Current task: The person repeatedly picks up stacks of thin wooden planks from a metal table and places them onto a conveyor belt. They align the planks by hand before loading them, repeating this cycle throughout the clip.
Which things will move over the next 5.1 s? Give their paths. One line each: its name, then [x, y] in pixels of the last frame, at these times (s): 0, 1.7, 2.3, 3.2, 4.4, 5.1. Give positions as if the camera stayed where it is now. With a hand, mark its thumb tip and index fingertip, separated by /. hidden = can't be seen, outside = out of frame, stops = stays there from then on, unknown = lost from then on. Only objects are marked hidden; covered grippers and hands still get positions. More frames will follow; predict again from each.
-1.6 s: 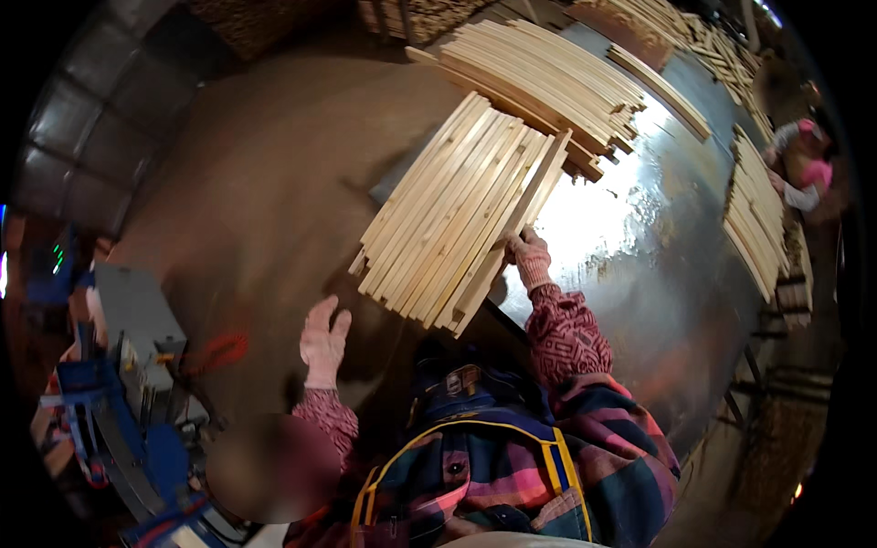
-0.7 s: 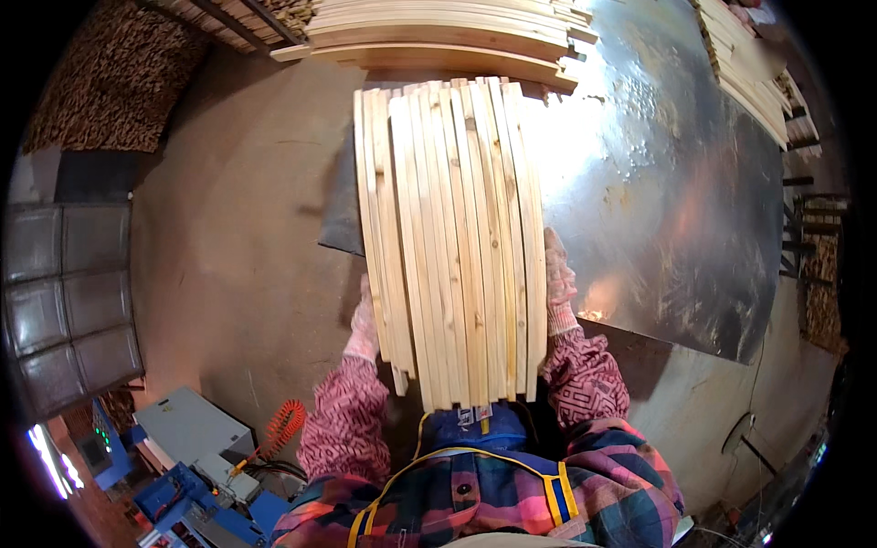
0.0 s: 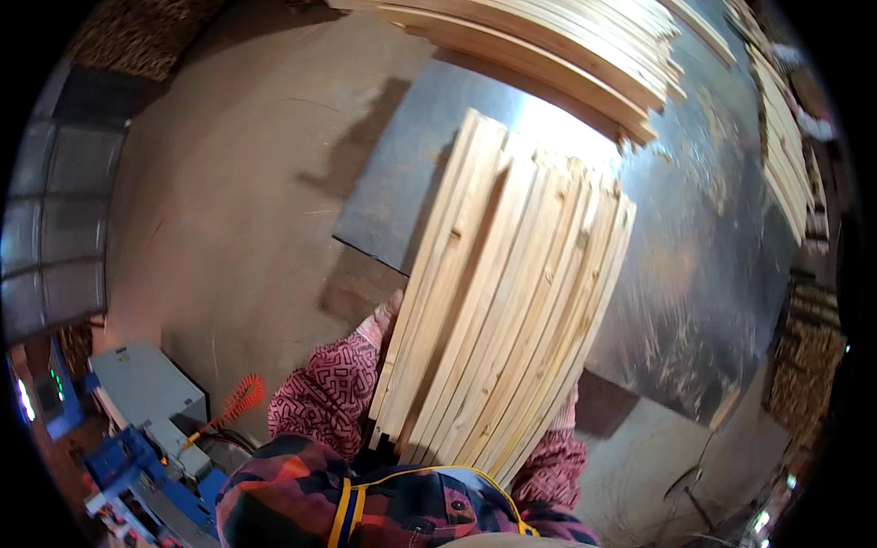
thick stack of wooden planks: [500, 301] [444, 412] [366, 312] [338, 278] [336, 262] [343, 272]
small bunch of wooden planks: hidden outside [470, 462] [378, 402] [378, 396] [384, 390]
right hand: [568, 368]/[548, 356] [326, 366]/[348, 374] [268, 247]/[284, 264] [342, 134]/[358, 139] [278, 185]/[256, 185] [271, 192]/[264, 186]

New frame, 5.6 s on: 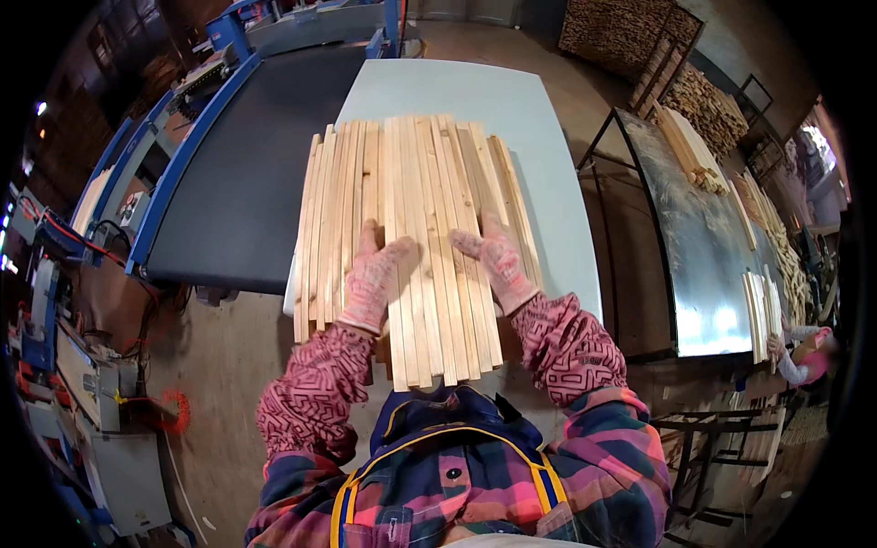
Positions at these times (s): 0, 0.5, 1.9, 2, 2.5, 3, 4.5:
thick stack of wooden planks: [418, 240] [451, 233] [396, 235] [382, 237] [286, 231] [237, 231] [233, 237]
small bunch of wooden planks: [322, 226] [322, 226] [313, 205] [309, 207] [216, 219] [185, 221] [184, 218]
left hand: [404, 243]/[378, 223] [565, 269]/[525, 218] [319, 241]/[286, 234] [321, 249]/[286, 236] [211, 236]/[189, 228] [174, 243]/[174, 229] [176, 258]/[181, 240]
right hand: [454, 237]/[462, 214] [601, 236]/[594, 207] [558, 253]/[581, 280] [558, 250]/[581, 282] [432, 212]/[474, 216] [328, 227]/[367, 204] [243, 240]/[288, 215]

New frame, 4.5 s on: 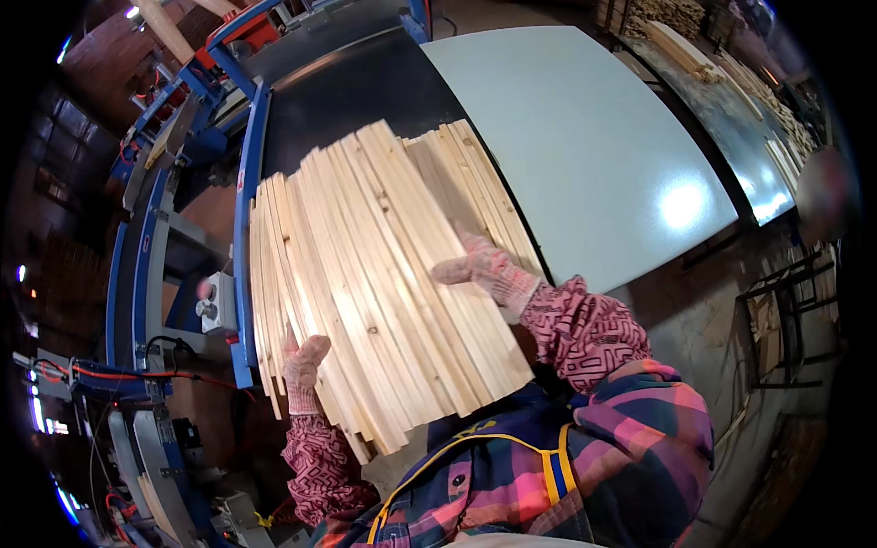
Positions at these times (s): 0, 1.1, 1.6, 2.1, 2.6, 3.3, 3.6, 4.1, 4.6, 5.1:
thick stack of wooden planks: [370, 281] [373, 253] [363, 82] [363, 82] [363, 82] [363, 82] [363, 82] [363, 82] hidden hidden
narrow layer of wooden planks: [432, 274] [595, 198] [604, 166] [623, 169] [609, 201] [573, 221] [588, 218] [601, 170] stops
left hand: [305, 335]/[291, 313] [500, 193]/[468, 183] [452, 248]/[416, 219] [225, 306]/[208, 304] [332, 287]/[290, 269] [581, 272]/[548, 244] [578, 272]/[553, 247] [770, 316]/[773, 298] [790, 292]/[785, 284] [805, 225]/[801, 220]
right hand: [435, 268]/[444, 227] [658, 181]/[669, 171] [560, 220]/[568, 173] [593, 210]/[595, 177] [625, 198]/[638, 169] [640, 206]/[644, 191] [680, 250]/[671, 240] [724, 352]/[722, 347] [764, 330]/[761, 334] [798, 245]/[797, 245]

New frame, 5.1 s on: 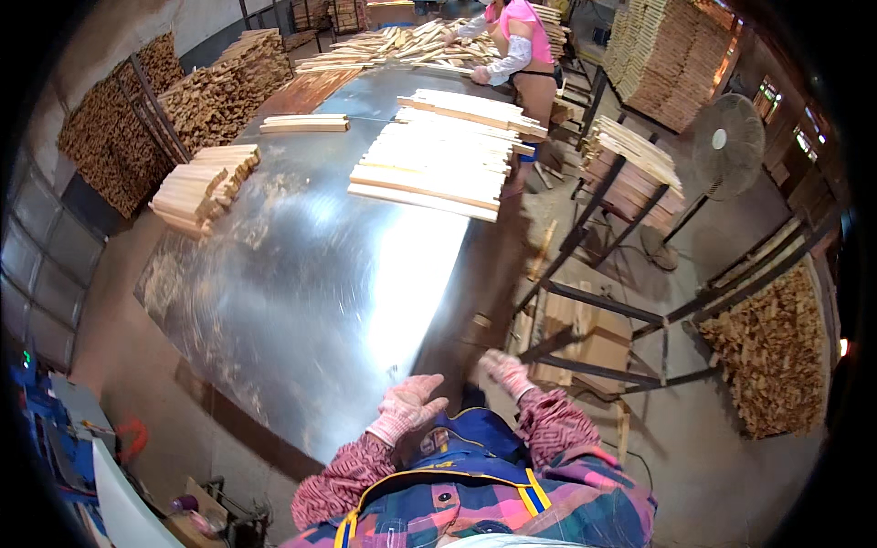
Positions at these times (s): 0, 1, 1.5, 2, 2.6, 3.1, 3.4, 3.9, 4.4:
layer of wooden planks with one orange strip: [432, 169] [413, 190] [401, 199] [391, 329] outside outside outside hidden hidden
left hand: [444, 401]/[437, 377] [389, 222]/[375, 229] [396, 235]/[374, 242] [403, 369]/[381, 364] outside unknown
right hand: [483, 368]/[485, 358] [500, 206]/[497, 202] [444, 188]/[444, 172] [454, 279]/[437, 262] [237, 495]/[218, 480] [213, 547]/[194, 522] [207, 541]/[202, 521] unknown

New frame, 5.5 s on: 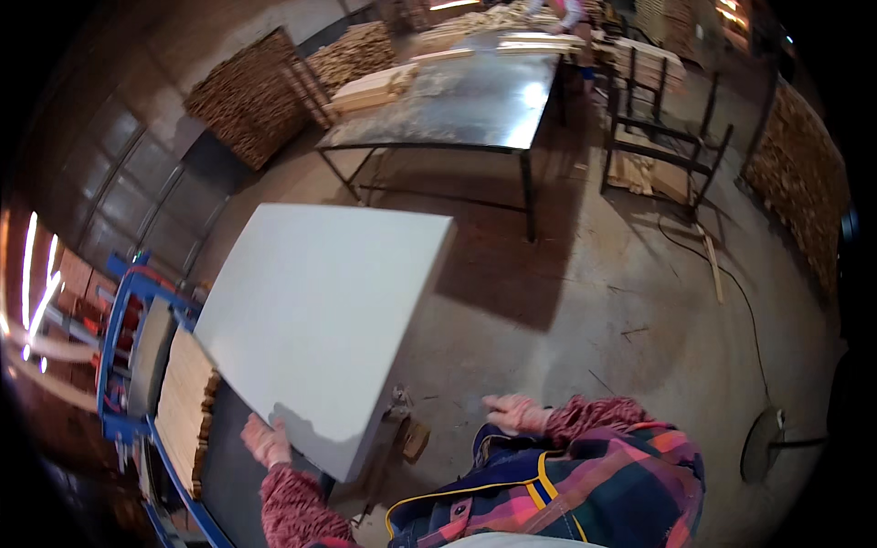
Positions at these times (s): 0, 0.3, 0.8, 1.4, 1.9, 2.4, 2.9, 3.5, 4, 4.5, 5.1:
small bundle of uneven wooden strips: [541, 40] [541, 40] [541, 40] [541, 40] [541, 40] [515, 35] [515, 35] [527, 50] [501, 27] [474, 36] [495, 76]
left hand: [278, 423]/[253, 421] [363, 267]/[345, 267] [524, 162]/[515, 163] [490, 131]/[478, 138] [487, 108]/[473, 113] [491, 92]/[479, 96] [519, 47]/[515, 51] [512, 55]/[508, 60] [496, 34]/[488, 38] [491, 60]/[482, 62] [508, 90]/[505, 92]
right hand: [493, 420]/[487, 398] [589, 301]/[595, 291] [598, 221]/[602, 227] [594, 138]/[595, 139] [546, 85]/[550, 87] [523, 46]/[522, 35] [520, 40]/[521, 38] [508, 44]/[513, 49] [485, 23]/[492, 26] [490, 43]/[489, 38] [486, 80]/[488, 84]

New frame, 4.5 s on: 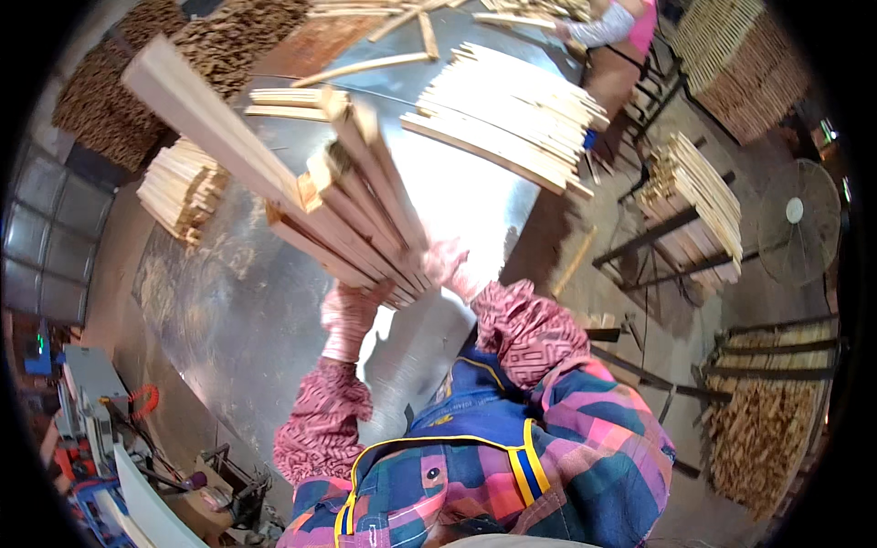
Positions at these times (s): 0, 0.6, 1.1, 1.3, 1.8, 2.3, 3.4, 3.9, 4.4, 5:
small bundle of uneven wooden strips: [343, 205] [393, 300] [404, 288] [420, 321] [544, 341] [636, 398] [562, 374] [560, 381] [565, 373] [560, 361]
left hand: [388, 287]/[362, 269] [415, 333]/[410, 328] [365, 289]/[355, 278] [382, 340]/[375, 313] [524, 389]/[524, 339] [617, 418]/[618, 393] [517, 473]/[513, 458] [480, 474]/[476, 458] [407, 425]/[396, 394] [387, 430]/[380, 392]
right hand: [395, 254]/[407, 202] [372, 294]/[379, 277] [398, 348]/[425, 325] [393, 347]/[422, 342] [519, 370]/[542, 365] [630, 418]/[636, 403] [545, 378]/[563, 371] [563, 386]/[571, 377] [569, 415]/[574, 409] [560, 370]/[572, 369]

